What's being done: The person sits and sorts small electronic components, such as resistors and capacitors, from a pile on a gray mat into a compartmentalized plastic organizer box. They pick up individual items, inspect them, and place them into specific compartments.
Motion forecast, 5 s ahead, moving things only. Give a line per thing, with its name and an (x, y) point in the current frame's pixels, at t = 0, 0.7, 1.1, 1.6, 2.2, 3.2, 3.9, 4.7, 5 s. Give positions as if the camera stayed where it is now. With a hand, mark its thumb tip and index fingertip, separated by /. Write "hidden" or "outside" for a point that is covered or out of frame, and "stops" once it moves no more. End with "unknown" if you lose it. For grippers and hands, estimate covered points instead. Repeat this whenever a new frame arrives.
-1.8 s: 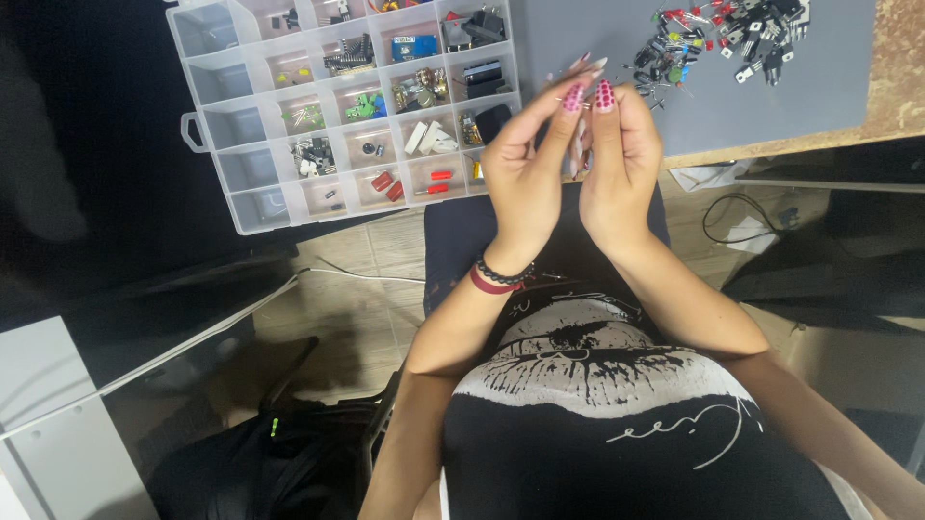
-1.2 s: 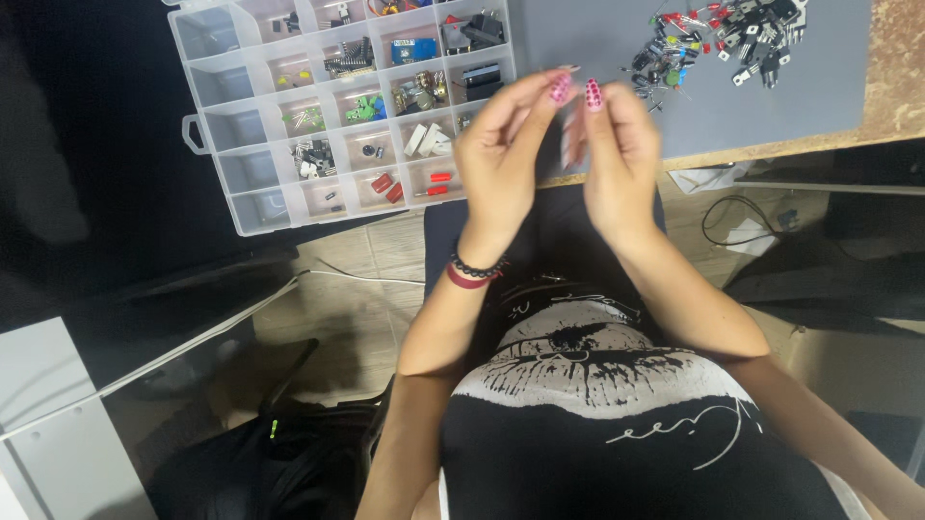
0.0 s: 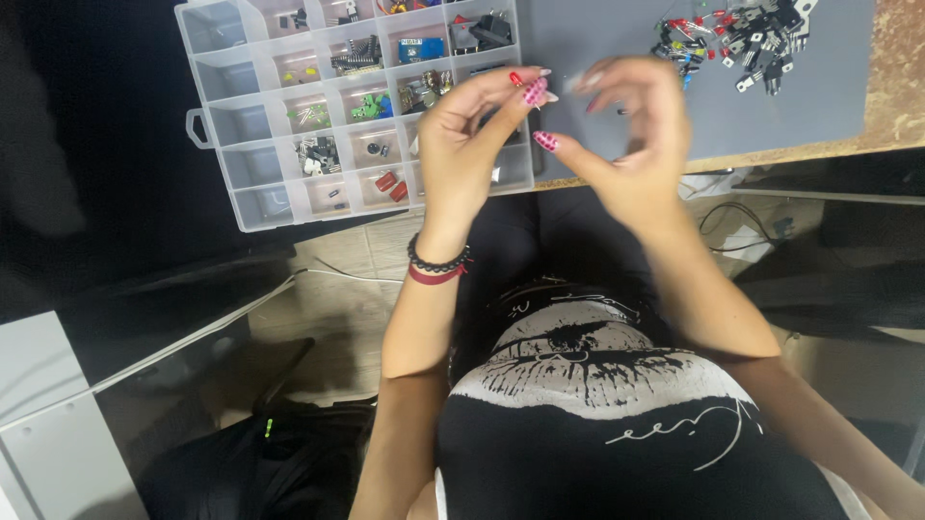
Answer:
red LED with wire leads: (516, 79) (555, 106) (477, 136) (386, 171) (285, 209) stops
left hand: (534, 97)/(536, 74) (490, 92)/(515, 64) (550, 137)/(564, 97) (423, 122)/(420, 112) (230, 198)/(239, 189) (224, 228)/(240, 206) (495, 121)/(498, 107) (570, 153)/(568, 115) (560, 151)/(559, 114)
right hand: (551, 132)/(592, 96) (573, 87)/(563, 90) (556, 95)/(555, 102) (527, 118)/(524, 123) (525, 122)/(521, 131) (572, 109)/(568, 118) (725, 39)/(749, 25) (689, 43)/(693, 32) (684, 30)/(693, 26)

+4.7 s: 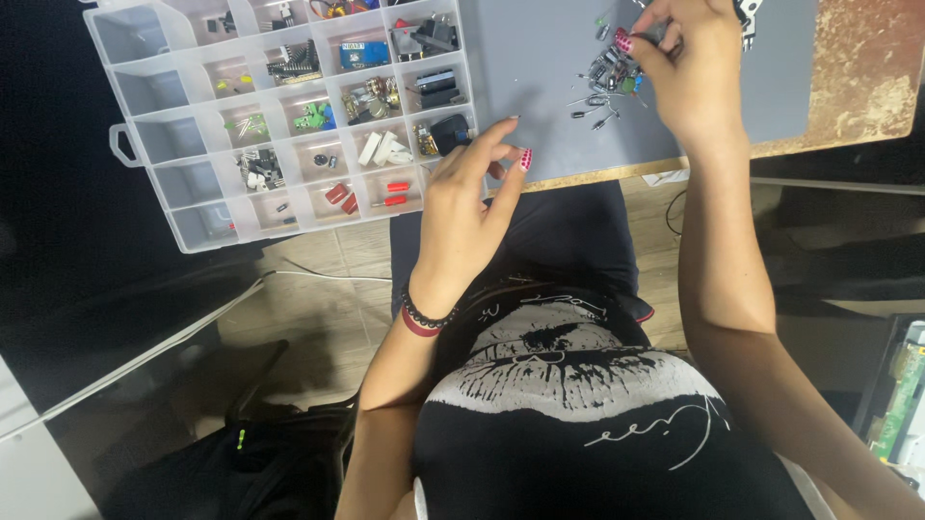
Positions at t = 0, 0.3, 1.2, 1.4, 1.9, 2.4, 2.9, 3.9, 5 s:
red LED with wire leads: hidden hidden (517, 71) (488, 85) (471, 84) (501, 94) (522, 89) (534, 80) (516, 86)
left hand: (518, 167)/(514, 127) (508, 164)/(505, 127) (487, 107)/(484, 68) (468, 107)/(475, 93) (457, 102)/(460, 85) (480, 112)/(488, 106) (507, 117)/(507, 76) (517, 115)/(521, 100) (504, 100)/(509, 85)
right hand: (637, 45)/(640, 35) (632, 32)/(640, 29) (543, 62)/(543, 69) (504, 92)/(505, 104) (485, 101)/(479, 147) (516, 96)/(506, 108) (534, 94)/(519, 114) (541, 87)/(533, 133) (530, 100)/(530, 117)

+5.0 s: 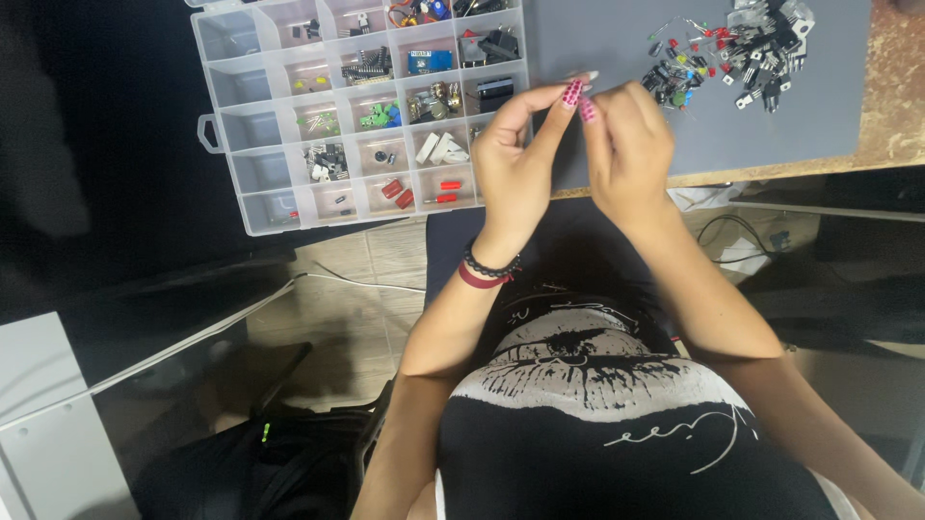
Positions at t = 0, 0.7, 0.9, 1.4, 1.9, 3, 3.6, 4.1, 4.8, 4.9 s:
red LED with wire leads: (582, 91) (579, 104) (583, 111) (536, 101) (539, 125) (525, 126) (493, 144) (429, 149) (273, 208) (278, 204)
left hand: (570, 103)/(576, 90) (564, 113)/(572, 91) (572, 137)/(574, 106) (524, 123)/(538, 104) (519, 120)/(525, 153) (522, 141)/(503, 90) (491, 162)/(490, 155) (425, 164)/(424, 162) (265, 217)/(258, 211) (269, 217)/(263, 208)
right hand: (595, 103)/(592, 121) (600, 97)/(583, 138) (587, 108)/(560, 121) (573, 109)/(569, 78) (550, 114)/(559, 116) (514, 166)/(539, 97) (476, 175)/(493, 109) (420, 159)/(418, 105) (441, 157)/(443, 100) (455, 154)/(458, 100)

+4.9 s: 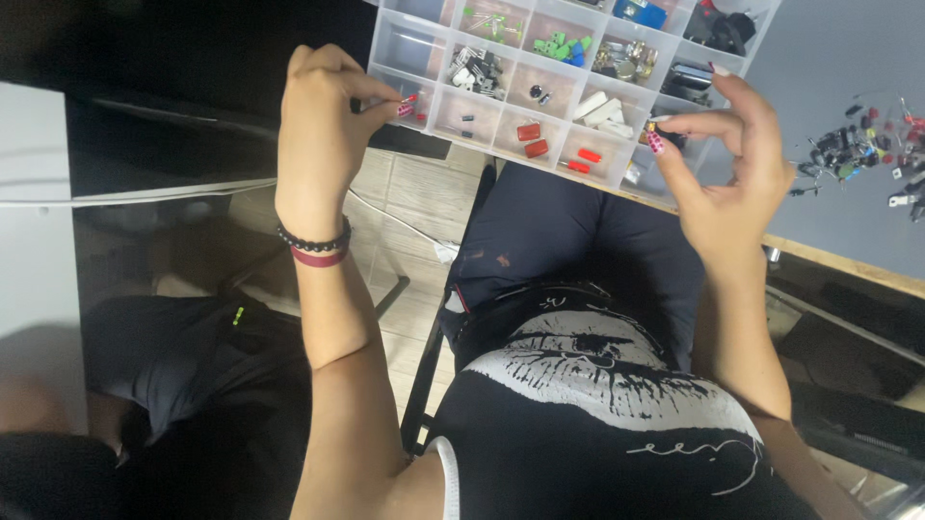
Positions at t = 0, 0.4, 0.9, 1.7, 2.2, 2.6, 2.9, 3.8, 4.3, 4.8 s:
green LED with wire leads: hidden hidden hidden hidden hidden hidden (916, 79) (883, 104) (890, 95) (859, 112)
left hand: (401, 108)/(401, 97) (423, 70)/(411, 67) (727, 147)/(750, 131) (819, 161)/(832, 159) (809, 158)/(813, 159) (845, 135)/(862, 131) (878, 106)/(907, 67) (896, 98)/(874, 112) (860, 93)/(860, 104) (875, 99)/(838, 122)
right hand: (662, 135)/(717, 81) (761, 152)/(793, 137) outside (873, 114)/(899, 110) (909, 90)/(904, 122) (914, 81)/(906, 119) outside/(917, 85) (903, 85)/(892, 90) outside/(912, 101) (856, 122)/(839, 133)

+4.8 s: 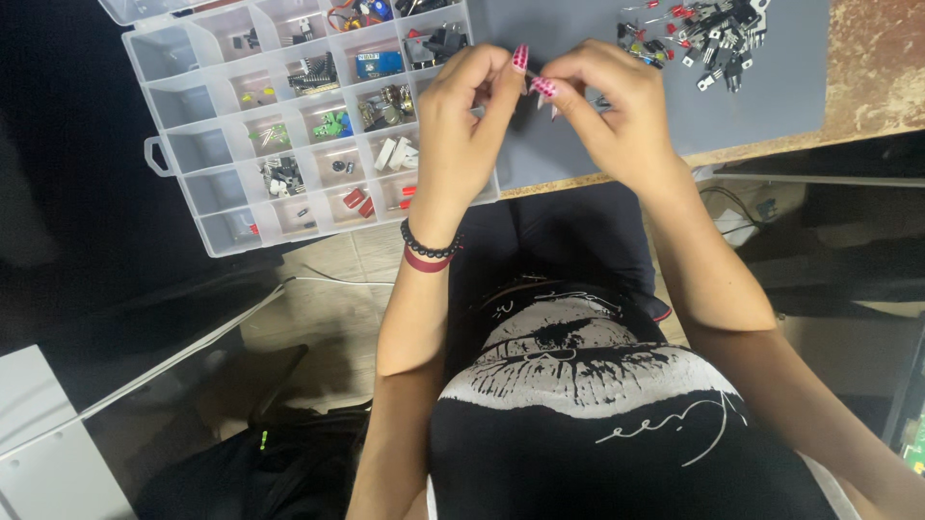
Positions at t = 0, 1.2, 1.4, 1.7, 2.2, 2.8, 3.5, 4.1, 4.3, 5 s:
green LED with wire leads: (530, 74) (542, 126) (539, 126) (538, 124) hidden hidden (561, 113) (558, 116) (558, 111) (550, 108)
left hand: (517, 66)/(512, 94) (545, 137)/(545, 126) (545, 136)/(544, 120) (542, 131)/(543, 118) (550, 149)/(526, 112) (545, 126)/(547, 136) (545, 129)/(551, 146) (528, 130)/(535, 102) (538, 134)/(538, 108) (539, 133)/(535, 127)
right hand: (544, 78)/(545, 90) (522, 151)/(537, 105) (523, 150)/(533, 105) (522, 155)/(538, 109) (541, 119)/(553, 139) (569, 99)/(572, 125) (574, 117)/(570, 156) (586, 105)/(566, 148) (577, 112)/(559, 148) (563, 110)/(556, 141)

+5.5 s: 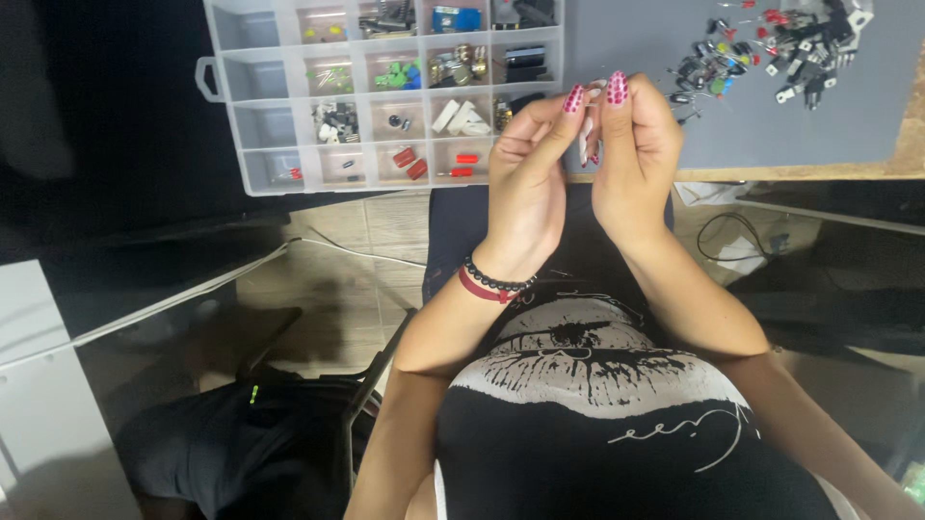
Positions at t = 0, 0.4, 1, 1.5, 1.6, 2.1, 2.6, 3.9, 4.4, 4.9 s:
green LED with wire leads: (596, 88) (540, 101) (489, 117) (489, 115) (490, 115) (489, 124) (305, 57) hidden hidden hidden
small component with thin leads: hidden hidden hidden hidden hidden hidden hidden (731, 28) (694, 52) (620, 95)
left hand: (571, 112)/(578, 102) (524, 112)/(533, 100) (472, 125)/(480, 106) (481, 134)/(485, 117) (482, 136)/(482, 115) (467, 129)/(471, 111) (294, 60)/(294, 57) (632, 134)/(627, 137) (627, 107)/(638, 65) (606, 108)/(625, 93)
right hand: (616, 90)/(597, 138) (557, 110)/(545, 152) (511, 125)/(517, 154) (500, 127)/(490, 139) (503, 127)/(492, 137) (504, 129)/(492, 150) (568, 101)/(555, 131) (734, 39)/(738, 15) (692, 52)/(702, 54) (617, 93)/(626, 96)

